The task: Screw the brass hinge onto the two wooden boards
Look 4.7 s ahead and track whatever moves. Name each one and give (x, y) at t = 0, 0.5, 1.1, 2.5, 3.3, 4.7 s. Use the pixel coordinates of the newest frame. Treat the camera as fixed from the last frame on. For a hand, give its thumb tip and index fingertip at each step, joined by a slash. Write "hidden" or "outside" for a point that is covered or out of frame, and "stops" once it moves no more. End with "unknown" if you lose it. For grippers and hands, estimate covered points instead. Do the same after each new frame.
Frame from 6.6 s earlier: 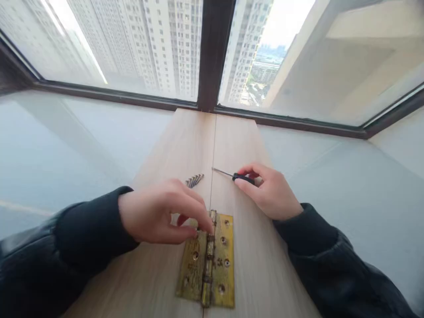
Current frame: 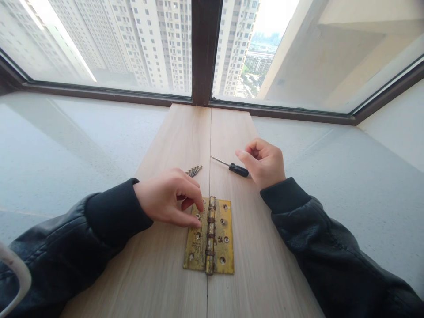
left hand: (201, 224)/(199, 219) (203, 219)/(192, 222) (209, 204)/(202, 199) (207, 204)/(201, 208) (205, 203)/(199, 204) (190, 176)/(182, 174)

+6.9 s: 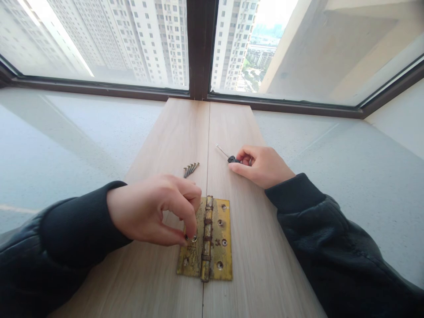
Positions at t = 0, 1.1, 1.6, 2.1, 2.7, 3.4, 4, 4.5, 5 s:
left hand: (189, 239)/(192, 243) (193, 245)/(194, 252) (191, 244)/(198, 250) (195, 246)/(200, 250) (200, 254)/(193, 246) (193, 253)/(193, 235) (197, 241)/(199, 247) (196, 247)/(193, 243) (196, 246)/(188, 242)

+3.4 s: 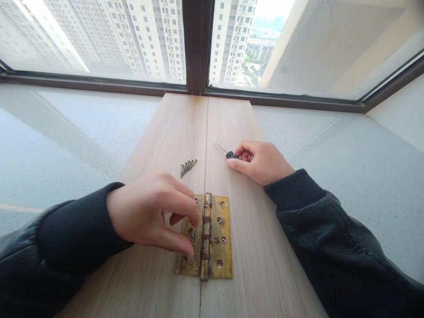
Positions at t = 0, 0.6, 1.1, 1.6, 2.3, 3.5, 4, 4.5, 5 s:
metal wood screw: (182, 169) (182, 169) (182, 169) (182, 169) (182, 169) (170, 168) (174, 217) (178, 265) (181, 266)
left hand: (191, 251)/(191, 233) (195, 240)/(197, 246) (194, 245)/(191, 241) (194, 244)/(186, 241) (195, 239)/(185, 249) (168, 168)/(166, 169) (163, 211)/(168, 219) (171, 260)/(176, 274) (173, 265)/(178, 285)

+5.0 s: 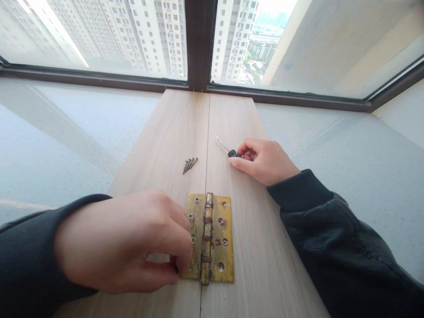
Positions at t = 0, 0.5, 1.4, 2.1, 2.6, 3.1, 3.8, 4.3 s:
metal wood screw: (181, 269) (184, 270) hidden hidden (187, 261) (186, 262) stops
left hand: (172, 268)/(177, 290) (185, 273)/(175, 281) (189, 261)/(177, 273) (190, 261)/(172, 272) (196, 270)/(173, 267) (177, 262)/(174, 280) (185, 166)/(184, 159) (190, 170)/(190, 157)

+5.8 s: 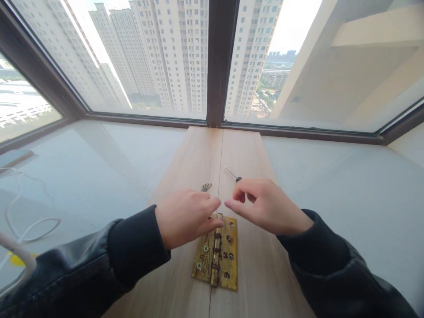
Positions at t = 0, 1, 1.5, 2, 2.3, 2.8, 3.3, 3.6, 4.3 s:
metal wood screw: hidden hidden (202, 232) (211, 189) stops
metal wood screw: (205, 249) (205, 249) (205, 249) (205, 249) (205, 249) (200, 235) (195, 221) (192, 212) (211, 186)
metal wood screw: (199, 266) (199, 266) (199, 266) (197, 225) (197, 208) (196, 187) stops
left hand: (219, 220)/(209, 215) (205, 173)/(192, 181) (192, 263)/(192, 255) (208, 263)/(197, 266) (199, 208)/(180, 220) (198, 178)/(190, 184) (195, 191)/(203, 179) (195, 186)/(204, 179) (189, 187)/(189, 187)
right hand: (227, 202)/(239, 205) (216, 248)/(207, 242) (209, 232)/(209, 236) (209, 184)/(218, 187) (211, 209)/(219, 216) (216, 256)/(215, 261) (215, 253)/(214, 270) (198, 208)/(195, 214) (210, 189)/(216, 187)

